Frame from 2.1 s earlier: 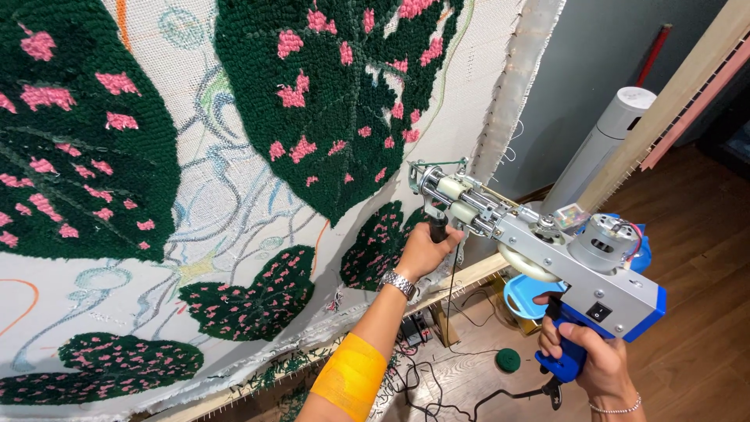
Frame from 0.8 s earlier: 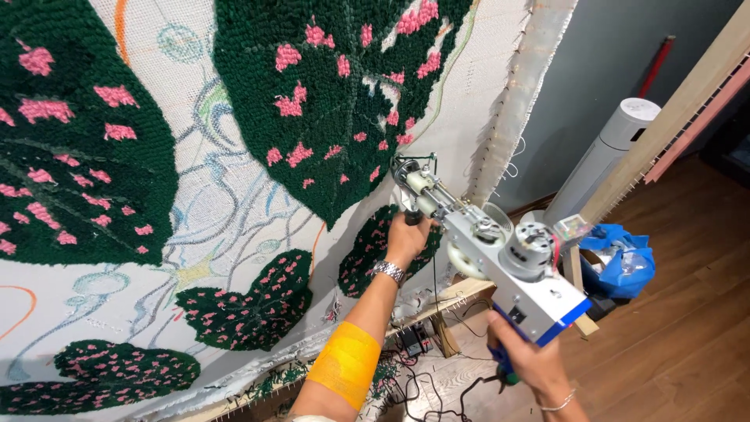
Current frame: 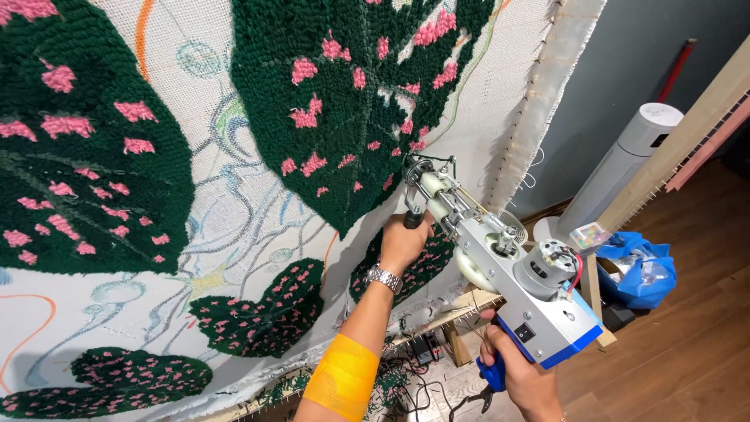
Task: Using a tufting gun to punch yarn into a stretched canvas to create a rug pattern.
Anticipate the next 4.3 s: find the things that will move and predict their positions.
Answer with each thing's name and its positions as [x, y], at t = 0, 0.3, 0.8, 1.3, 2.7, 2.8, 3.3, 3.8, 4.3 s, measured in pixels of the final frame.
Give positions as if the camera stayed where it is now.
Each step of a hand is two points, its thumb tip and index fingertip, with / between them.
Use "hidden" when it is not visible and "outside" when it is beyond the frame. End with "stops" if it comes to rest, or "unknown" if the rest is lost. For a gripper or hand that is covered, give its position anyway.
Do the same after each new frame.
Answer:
silver and blue tufting gun: [506, 266] [507, 262] [513, 264] [577, 282] [543, 270] [530, 267] [513, 263] [519, 264] [556, 272]
left hand: [430, 215]/[429, 233] [430, 210]/[426, 232] [438, 206]/[433, 226] [480, 231]/[480, 236] [466, 240]/[461, 244] [460, 232]/[454, 236] [446, 218]/[439, 231] [450, 217]/[439, 229] [464, 233]/[462, 234]
right hand: [492, 329]/[485, 314] [492, 326]/[488, 319] [504, 325]/[497, 317] [580, 358]/[565, 326] [549, 340]/[536, 317] [534, 337]/[523, 314] [504, 328]/[500, 318] [509, 328]/[504, 316] [564, 345]/[555, 335]

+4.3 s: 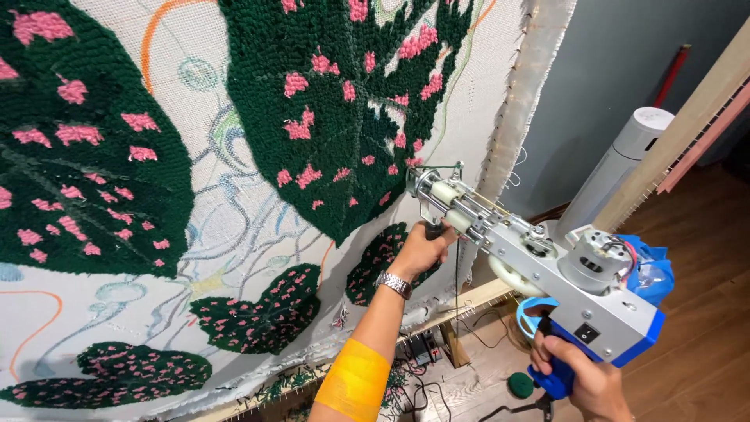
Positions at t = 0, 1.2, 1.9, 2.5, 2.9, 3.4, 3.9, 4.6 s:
silver and blue tufting gun: [541, 268] [542, 277] [505, 267] [512, 261] [537, 264] [567, 278] [552, 275] [511, 269]
left hand: [453, 235]/[452, 235] [462, 247]/[466, 248] [443, 223]/[435, 236] [446, 211]/[439, 223] [456, 228]/[450, 230] [475, 241]/[469, 245] [470, 248]/[459, 255] [444, 228]/[437, 232]
right hand: [550, 339]/[541, 330] [552, 350]/[534, 323] [499, 330]/[495, 319] [510, 326]/[504, 314] [543, 336]/[537, 325] [584, 358]/[558, 323] [568, 352]/[545, 324] [508, 333]/[501, 313]

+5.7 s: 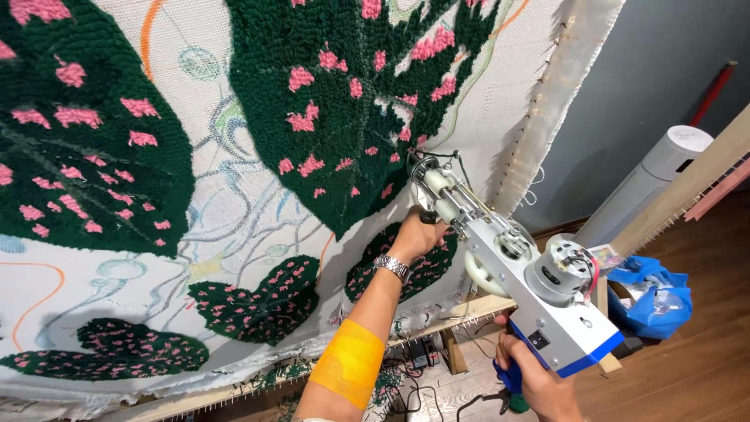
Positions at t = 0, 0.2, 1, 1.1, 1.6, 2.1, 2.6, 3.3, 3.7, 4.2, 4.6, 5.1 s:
silver and blue tufting gun: [520, 272] [538, 278] [588, 302] [600, 306] [591, 310] [580, 306] [578, 297] [570, 292] [565, 285] [515, 276] [510, 276] [519, 278]
left hand: [449, 221]/[442, 226] [459, 232]/[451, 233] [466, 233]/[473, 223] [423, 192]/[445, 190] [438, 208]/[446, 212] [480, 262]/[478, 251] [485, 256]/[479, 257] [486, 255]/[481, 250] [485, 250]/[479, 246] [453, 228]/[452, 235] [447, 224]/[443, 237] [453, 217]/[447, 232]
right hand: [507, 337]/[501, 323] [530, 352]/[525, 336] [596, 382]/[577, 344] [605, 386]/[583, 344] [600, 396]/[576, 352] [596, 390]/[568, 347] [592, 381]/[565, 342] [579, 373]/[558, 338] [575, 367]/[554, 334] [515, 355]/[516, 345] [503, 350]/[501, 333] [509, 347]/[504, 327]

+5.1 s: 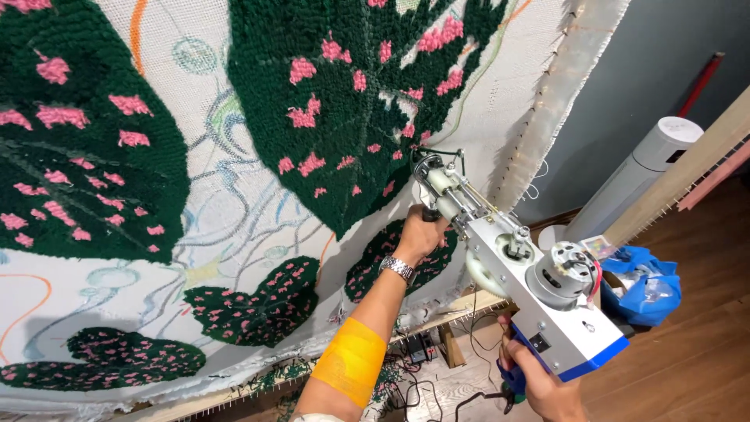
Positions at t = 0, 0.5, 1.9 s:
silver and blue tufting gun: [520, 273] [572, 292] [417, 372]
left hand: [452, 212]/[446, 227] [479, 237]/[472, 248] [482, 309]/[491, 308]
right hand: [512, 344]/[507, 324] [581, 382]/[559, 336] [531, 286]/[519, 262]

